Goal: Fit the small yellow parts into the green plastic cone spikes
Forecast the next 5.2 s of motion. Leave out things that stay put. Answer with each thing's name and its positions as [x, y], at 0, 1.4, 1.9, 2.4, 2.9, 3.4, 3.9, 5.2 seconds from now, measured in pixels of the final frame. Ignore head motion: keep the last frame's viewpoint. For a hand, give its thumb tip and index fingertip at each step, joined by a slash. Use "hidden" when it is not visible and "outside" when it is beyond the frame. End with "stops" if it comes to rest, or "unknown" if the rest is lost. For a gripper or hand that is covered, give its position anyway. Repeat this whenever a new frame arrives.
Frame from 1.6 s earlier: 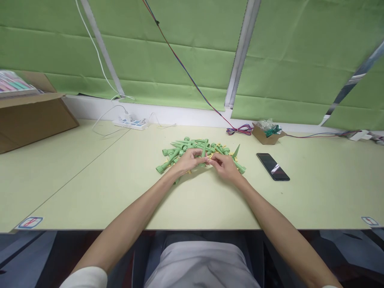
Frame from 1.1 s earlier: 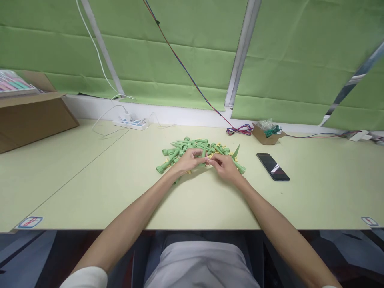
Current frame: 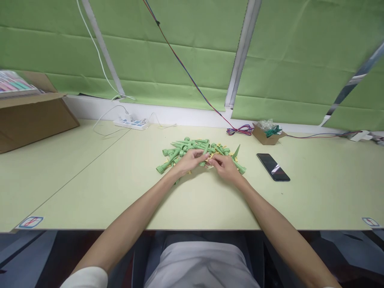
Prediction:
green plastic cone spike: [204, 157] [205, 159] [204, 157] [203, 154] [203, 152] [203, 152] [207, 157] [236, 143]
left hand: [213, 157]/[209, 161] [211, 150]/[208, 158] [208, 145]/[209, 156] [213, 152]/[208, 157] [213, 154]/[207, 159] [213, 154]/[207, 159] [212, 159]/[208, 163] [211, 164]/[212, 162]
right hand: [209, 159]/[211, 167] [206, 162]/[210, 168] [205, 162]/[209, 168] [209, 158]/[210, 162] [210, 159]/[208, 166] [210, 159]/[208, 166] [216, 151]/[216, 157] [245, 140]/[241, 142]

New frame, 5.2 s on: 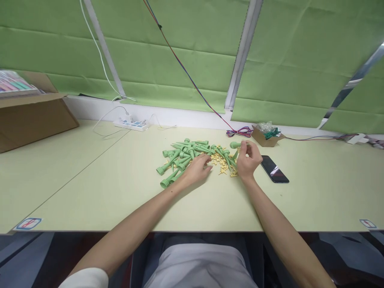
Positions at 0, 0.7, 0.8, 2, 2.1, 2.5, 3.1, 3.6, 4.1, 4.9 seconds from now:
green plastic cone spike: [236, 145] [246, 147] [243, 153] [237, 160] stops
right hand: [244, 141]/[241, 144] [256, 140]/[250, 145] [252, 142]/[249, 149] [239, 148]/[241, 146] [236, 147]/[236, 146] [222, 164]/[220, 164] [223, 166]/[217, 164] [221, 155]/[219, 156] [222, 150]/[221, 150] [236, 143]/[236, 144]

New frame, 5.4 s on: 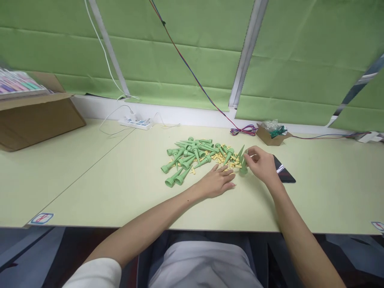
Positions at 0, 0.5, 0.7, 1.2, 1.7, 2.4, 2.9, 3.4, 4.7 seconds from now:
green plastic cone spike: hidden hidden hidden hidden hidden [205, 150] [213, 156] [213, 160] [209, 177]
left hand: [236, 186]/[236, 180] [229, 174]/[227, 169] [227, 173]/[227, 168] [222, 170]/[225, 167] [208, 165]/[215, 160] [208, 151]/[207, 147] [212, 147]/[207, 153] [213, 149]/[209, 154] [213, 158]/[206, 165]
right hand: [244, 154]/[247, 155] [245, 157]/[247, 156] [250, 153]/[251, 151] [221, 151]/[215, 147] [218, 152]/[214, 149] [221, 160]/[219, 164] [221, 164]/[219, 166] [222, 164]/[218, 167] [223, 164]/[217, 163]

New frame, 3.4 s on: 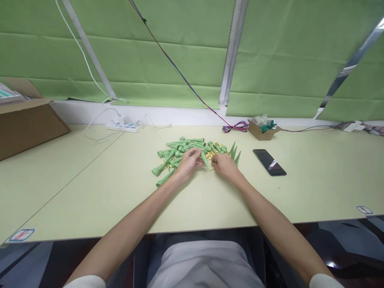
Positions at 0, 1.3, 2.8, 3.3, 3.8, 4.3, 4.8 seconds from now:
green plastic cone spike: [205, 160] [202, 177] [202, 177] [202, 177] [203, 177] [204, 173] [203, 163]
small yellow part: hidden [209, 159] [207, 153] [208, 155] [211, 153] stops
left hand: [205, 148]/[201, 153] [206, 157]/[199, 165] [206, 155]/[207, 160] [207, 156]/[206, 162] [205, 165]/[200, 168] [204, 160]/[200, 165] [205, 148]/[198, 155]
right hand: [215, 163]/[212, 166] [216, 163]/[211, 162] [208, 151]/[208, 155] [207, 154]/[211, 159] [211, 152]/[214, 158] [210, 153]/[211, 159] [210, 150]/[210, 155]

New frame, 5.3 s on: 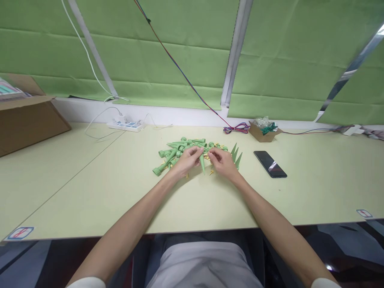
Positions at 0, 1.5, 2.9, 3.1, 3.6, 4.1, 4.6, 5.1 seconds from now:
green plastic cone spike: [202, 162] [202, 164] [204, 166] [205, 167] [205, 163] [206, 158] [206, 153] [210, 151]
left hand: [207, 147]/[200, 157] [210, 152]/[204, 159] [210, 150]/[206, 159] [209, 150]/[204, 160] [204, 146]/[203, 157] [201, 142]/[201, 158] [207, 145]/[207, 161] [212, 155]/[215, 154]
right hand: [209, 153]/[208, 158] [207, 155]/[210, 162] [208, 152]/[214, 164] [208, 152]/[216, 164] [208, 152]/[215, 164] [211, 149]/[214, 161] [212, 148]/[214, 160] [213, 146]/[218, 160]

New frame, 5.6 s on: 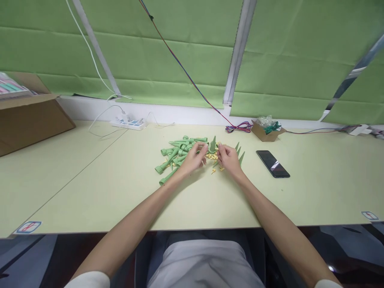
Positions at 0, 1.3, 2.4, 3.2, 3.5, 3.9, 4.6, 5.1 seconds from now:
green plastic cone spike: [213, 146] [210, 150] [209, 149] [209, 151] [213, 160] [211, 149] [207, 153] [212, 148]
left hand: [209, 145]/[209, 149] [212, 158]/[210, 153] [214, 156]/[208, 161] [208, 144]/[209, 164] [213, 150]/[206, 161] [211, 157]/[212, 150] [209, 144]/[205, 156] [214, 152]/[216, 151]
right hand: [219, 142]/[219, 156] [216, 144]/[220, 160] [213, 147]/[221, 162] [214, 147]/[216, 159] [215, 146]/[217, 157] [216, 144]/[218, 159] [212, 148]/[214, 158] [216, 145]/[221, 161]

